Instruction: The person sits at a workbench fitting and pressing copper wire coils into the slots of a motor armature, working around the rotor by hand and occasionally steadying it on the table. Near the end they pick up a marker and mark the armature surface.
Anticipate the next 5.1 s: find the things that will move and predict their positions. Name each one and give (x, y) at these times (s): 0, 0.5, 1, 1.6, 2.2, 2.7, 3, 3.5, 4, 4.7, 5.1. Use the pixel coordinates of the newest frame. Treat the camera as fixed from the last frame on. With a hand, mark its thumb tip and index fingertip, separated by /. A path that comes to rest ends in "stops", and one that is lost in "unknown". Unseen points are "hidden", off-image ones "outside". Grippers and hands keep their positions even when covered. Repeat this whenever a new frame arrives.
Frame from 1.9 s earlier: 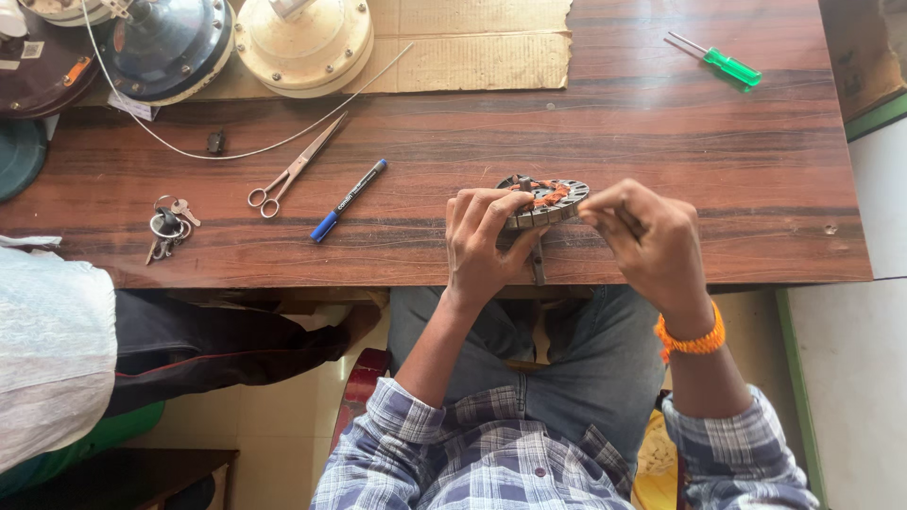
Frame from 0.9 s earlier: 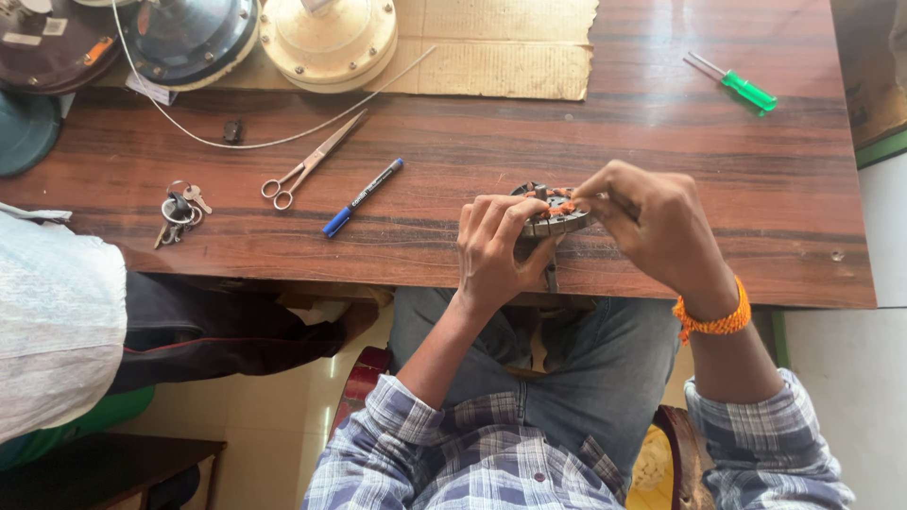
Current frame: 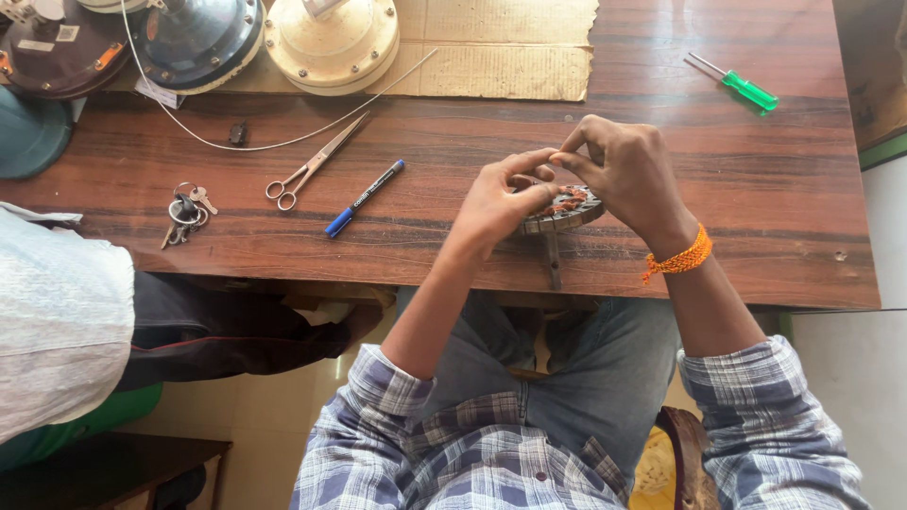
round motor armature with copper coils: (560, 210) (536, 217) (548, 210) (548, 210) (562, 209) (550, 214) stops
left hand: (561, 184)/(562, 148) (545, 198)/(554, 197) (536, 201)/(545, 206) (556, 196)/(560, 149) (561, 252)/(555, 200) (537, 240)/(548, 208) (541, 240)/(543, 206) (545, 240)/(544, 204) (551, 237)/(548, 202) (547, 189)/(541, 168) (556, 197)/(563, 191)
right hand: (555, 155)/(571, 151) (560, 206)/(568, 196) (565, 247)/(561, 239) (551, 237)/(555, 242) (590, 261)/(588, 258) (587, 248)/(590, 244) (579, 213)/(578, 207) (589, 211)/(588, 208) (601, 199)/(602, 198) (555, 173)/(563, 171) (559, 164)/(567, 167)

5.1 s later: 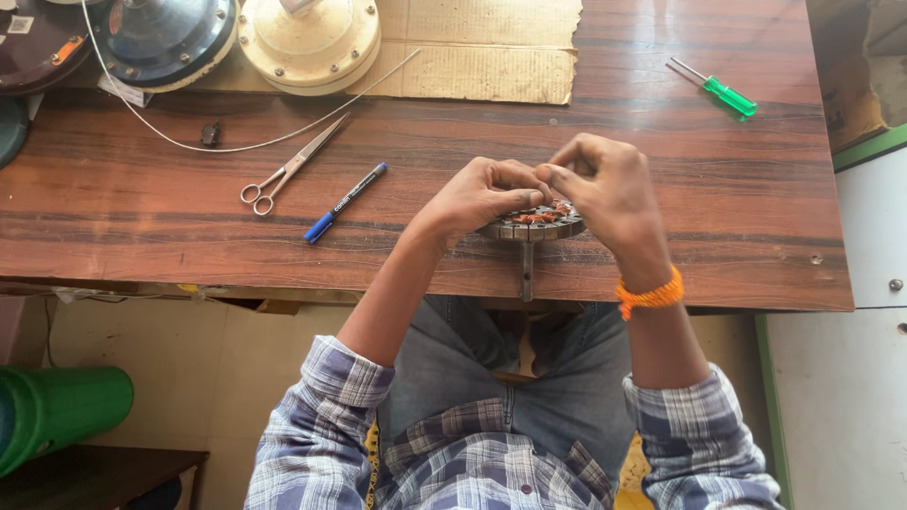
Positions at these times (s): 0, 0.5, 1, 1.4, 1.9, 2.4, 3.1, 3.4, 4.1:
left hand: (541, 201)/(548, 194) (526, 212)/(547, 203) (522, 210)/(539, 199) (545, 244)/(553, 210) (534, 237)/(540, 210) (542, 236)/(542, 209) (542, 243)/(535, 211) stops
right hand: (544, 168)/(552, 171) (591, 211)/(593, 208) (531, 260)/(532, 257) (555, 287)/(558, 284) (598, 266)/(599, 263) (575, 193)/(582, 193) (574, 217)/(581, 213) (583, 207)/(590, 205) (583, 216)/(590, 214)

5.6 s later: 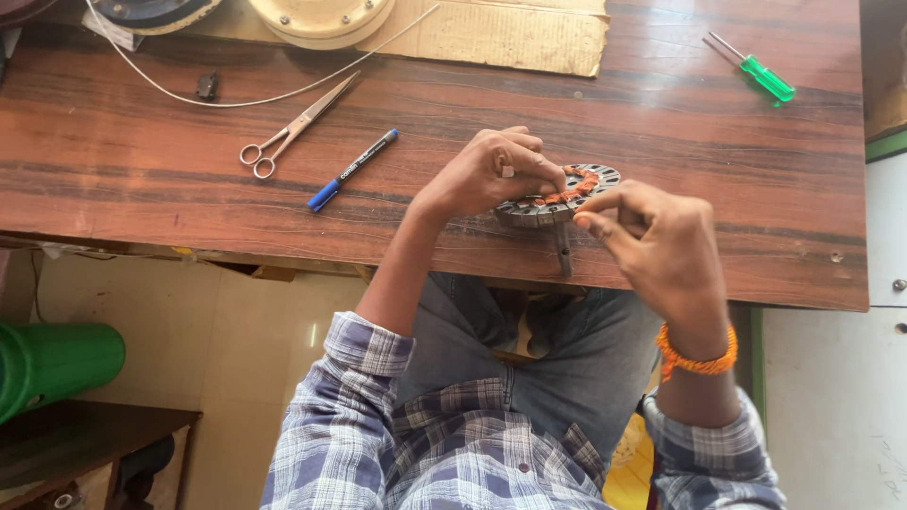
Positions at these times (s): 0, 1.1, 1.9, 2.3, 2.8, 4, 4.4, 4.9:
right hand: (587, 217)/(587, 205) (639, 196)/(639, 174) (644, 177)/(635, 169) (643, 180)/(632, 180) (636, 194)/(627, 188) (606, 239)/(579, 225) (602, 234)/(600, 215) (595, 241)/(586, 227)

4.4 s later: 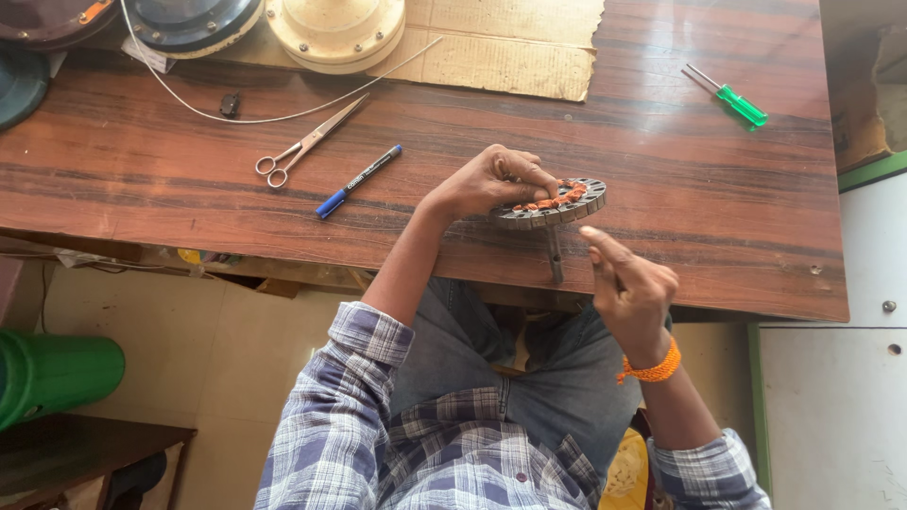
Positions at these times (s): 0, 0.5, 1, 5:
left hand: (547, 202)/(559, 192) (542, 203)/(552, 195) (552, 242)/(550, 188) unknown
right hand: (592, 246)/(590, 227) (587, 253)/(577, 239) (563, 257)/(552, 235) unknown

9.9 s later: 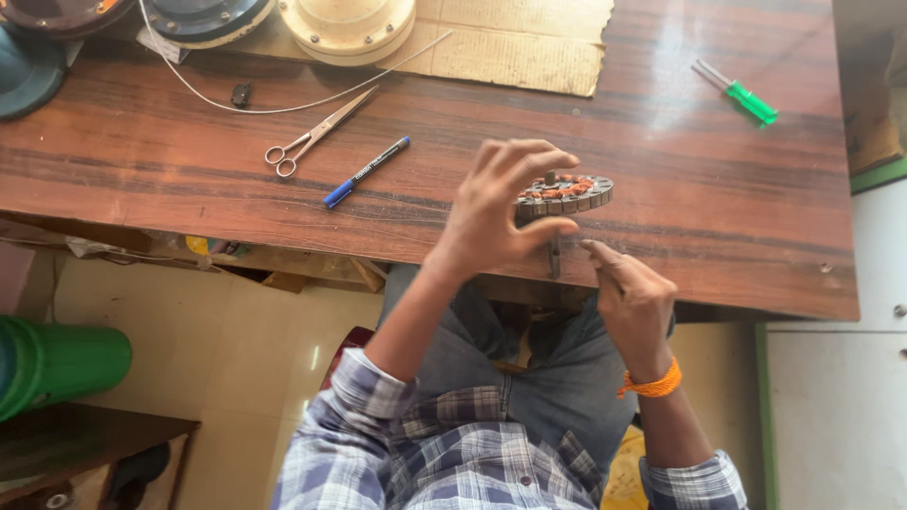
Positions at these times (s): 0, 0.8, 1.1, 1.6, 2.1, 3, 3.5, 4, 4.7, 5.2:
left hand: (566, 224)/(561, 168) (548, 219)/(560, 183) (550, 220)/(562, 177) (564, 171)/(542, 120) (560, 180)/(567, 169) (557, 188)/(571, 180) (552, 191)/(567, 184) (562, 219)/(566, 177) (556, 218)/(563, 188) (564, 214)/(567, 188)
right hand: (597, 255)/(588, 237) (591, 198)/(598, 199) (596, 182)/(600, 183) (567, 149)/(581, 147) (569, 164)/(578, 165) (568, 226)/(564, 215) (560, 227)/(562, 219) (556, 267)/(550, 258) (600, 205)/(610, 209) (601, 224)/(610, 225)

